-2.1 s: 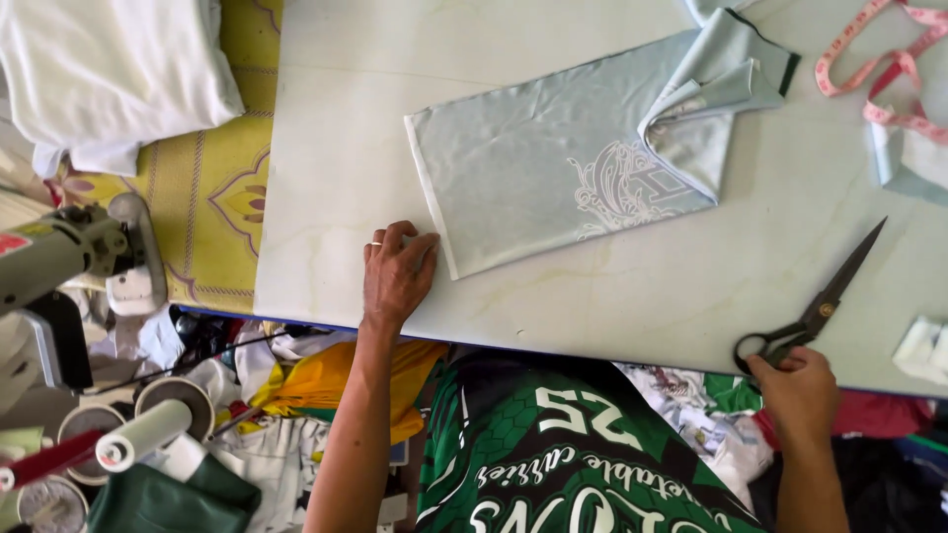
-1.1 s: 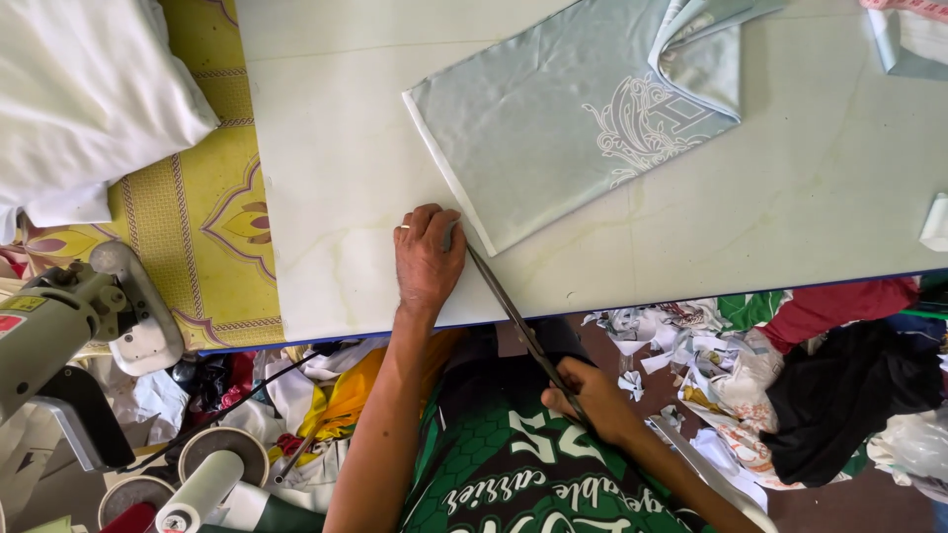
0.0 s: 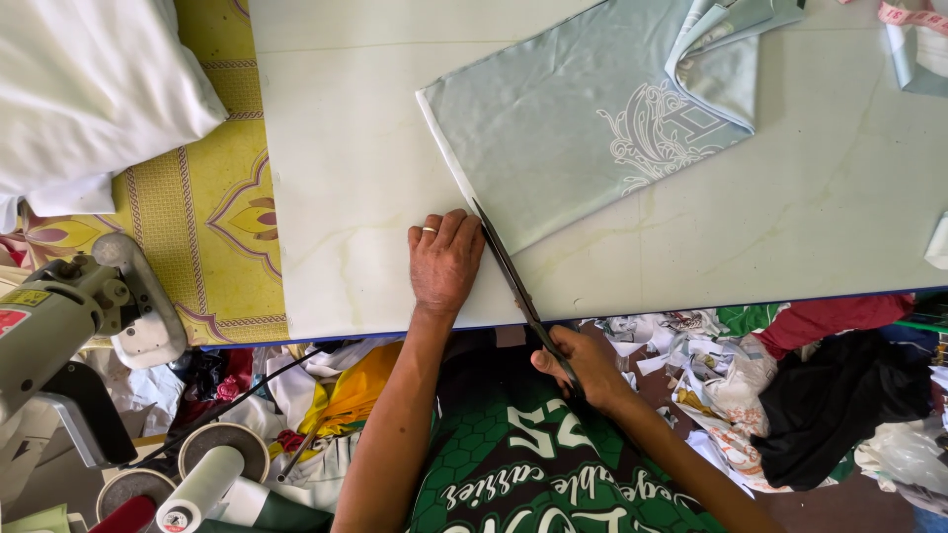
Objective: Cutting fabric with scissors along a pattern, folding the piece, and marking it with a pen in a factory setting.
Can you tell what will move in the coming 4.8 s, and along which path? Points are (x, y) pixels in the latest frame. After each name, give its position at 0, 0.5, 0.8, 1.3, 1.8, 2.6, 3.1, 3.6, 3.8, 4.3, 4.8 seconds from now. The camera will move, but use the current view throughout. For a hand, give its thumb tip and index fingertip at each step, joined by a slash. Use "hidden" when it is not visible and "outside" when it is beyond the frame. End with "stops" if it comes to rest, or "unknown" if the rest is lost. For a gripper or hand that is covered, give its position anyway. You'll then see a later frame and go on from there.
light blue printed fabric piece: (592, 118) (591, 119) (592, 120) (594, 118) (594, 116) (611, 109) (622, 112) (555, 193) (547, 191) (569, 182) (602, 183)
large black tailor scissors: (527, 306) (526, 302) (524, 295) (518, 283) (510, 264) (517, 254) (590, 253) (912, 215) (921, 213) stops
left hand: (473, 222)/(476, 224) (471, 221)/(475, 225) (472, 224)/(478, 224) (471, 227)/(476, 228) (470, 232)/(475, 231) (468, 239)/(471, 237) (468, 226)/(451, 237) (382, 302)/(358, 298) (387, 283)/(356, 288) (376, 277)/(358, 282) (358, 262)/(344, 264)
right hand: (530, 354)/(544, 365) (521, 356)/(551, 363) (523, 348)/(544, 364) (519, 333)/(542, 352) (510, 314)/(536, 330) (519, 295)/(546, 313) (594, 308)/(614, 306) (874, 272)/(908, 266) (784, 191)/(796, 170) (731, 192)/(714, 170) (798, 204)/(806, 205)

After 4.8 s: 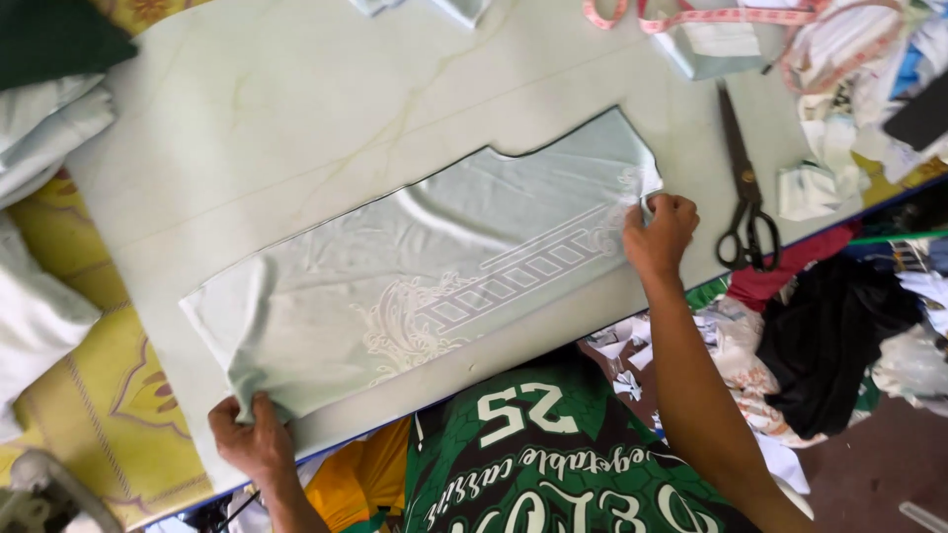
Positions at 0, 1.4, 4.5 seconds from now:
light blue printed fabric piece: (430, 266) (374, 288) (322, 165)
left hand: (258, 396)/(246, 403) (402, 309)/(386, 309) (332, 235)/(292, 227)
right hand: (638, 210)/(648, 207) (514, 259)/(525, 229) (774, 96)/(768, 100)

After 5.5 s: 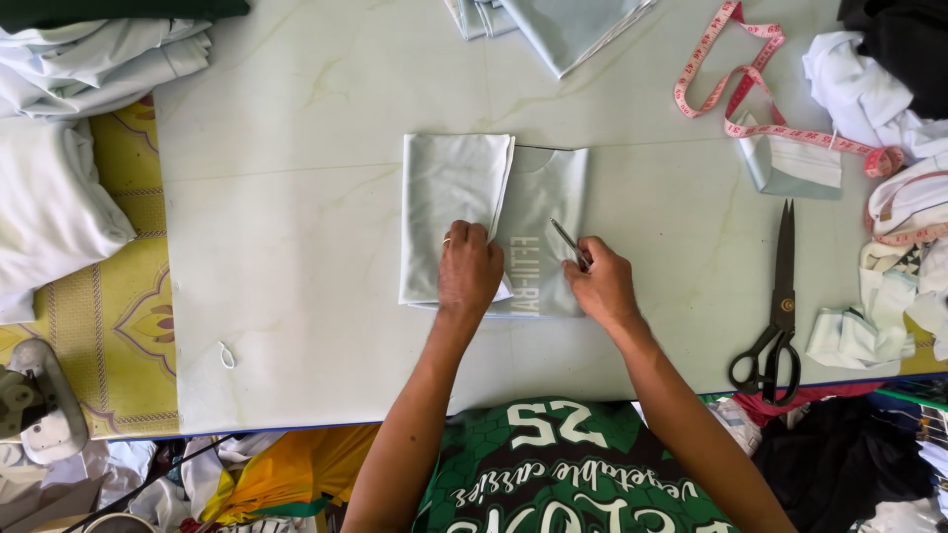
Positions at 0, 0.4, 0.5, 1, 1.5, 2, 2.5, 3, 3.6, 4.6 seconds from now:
light blue printed fabric piece: (492, 222) (495, 220) (495, 219) (526, 178) (446, 215) (435, 237) stops
ballpoint pen: (570, 244) (509, 209) (514, 199) (663, 90) (640, 211) (627, 277) (562, 266) (538, 274) stops
left hand: (489, 249)/(483, 244) (527, 276)/(518, 266) (530, 295)/(524, 298) (418, 188)/(452, 175) (362, 213)/(370, 212) (412, 254)/(372, 232) (513, 288)/(503, 237) (504, 293)/(494, 238) stops
right hand: (566, 267)/(576, 251) (496, 236)/(508, 246) (489, 234)/(498, 233) (588, 154)/(584, 133) (532, 320)/(541, 319) (610, 276)/(622, 242) (556, 268)/(546, 243) (508, 271)/(509, 264) stops

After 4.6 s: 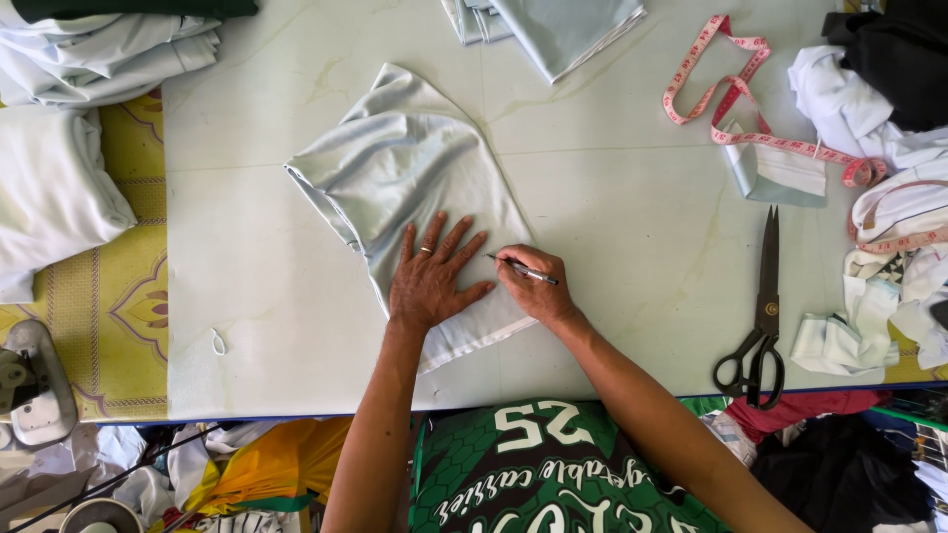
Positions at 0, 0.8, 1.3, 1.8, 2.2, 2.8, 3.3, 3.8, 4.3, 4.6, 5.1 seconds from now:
light blue printed fabric piece: (419, 215) (419, 215) (419, 215) (419, 215) (419, 215) (419, 215) (419, 215) (419, 215) (419, 215) (419, 215) (420, 247)
ballpoint pen: (523, 268) (523, 267) (524, 268) (528, 268) (525, 268) (529, 269) (528, 267) (524, 269) (524, 268) (563, 254) (677, 263)
left hand: (493, 285)/(486, 232) (493, 284)/(485, 232) (494, 285)/(486, 232) (494, 285)/(487, 233) (494, 285)/(491, 236) (494, 285)/(490, 236) (494, 285)/(491, 236) (494, 285)/(491, 237) (494, 286)/(491, 237) (495, 298)/(486, 252) (413, 209)/(397, 190)
right hand: (495, 260)/(500, 261) (499, 258)/(500, 259) (501, 259)/(500, 260) (504, 257)/(504, 258) (503, 258)/(502, 260) (505, 257)/(504, 259) (504, 257)/(504, 258) (499, 259)/(501, 260) (500, 260)/(501, 260) (540, 247)/(540, 237) (675, 279)/(678, 256)

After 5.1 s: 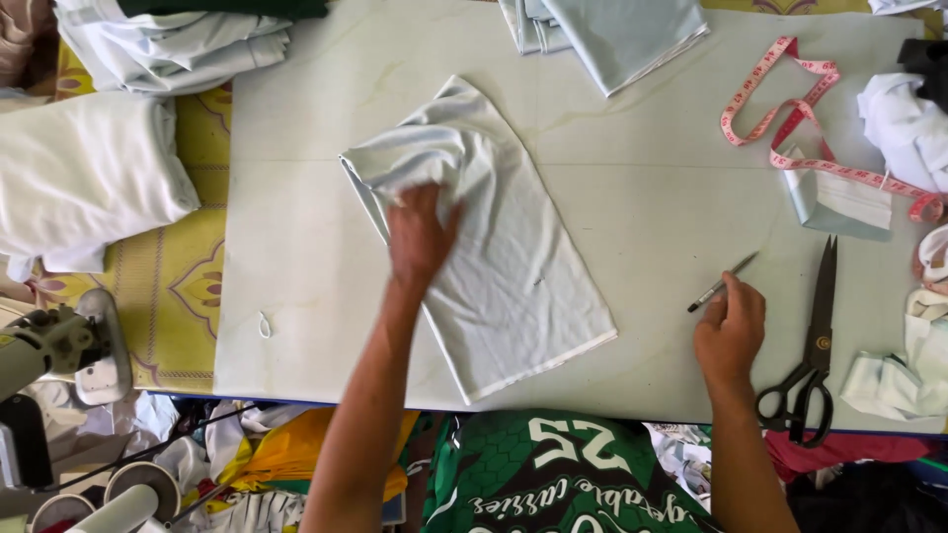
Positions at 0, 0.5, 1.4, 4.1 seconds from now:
light blue printed fabric piece: (474, 244) (466, 210) (480, 238) outside
left hand: (459, 208)/(446, 189) (402, 82)/(402, 67) (506, 299)/(489, 256) unknown
right hand: (720, 299)/(725, 276) (712, 299)/(728, 287) (705, 289)/(722, 283) outside

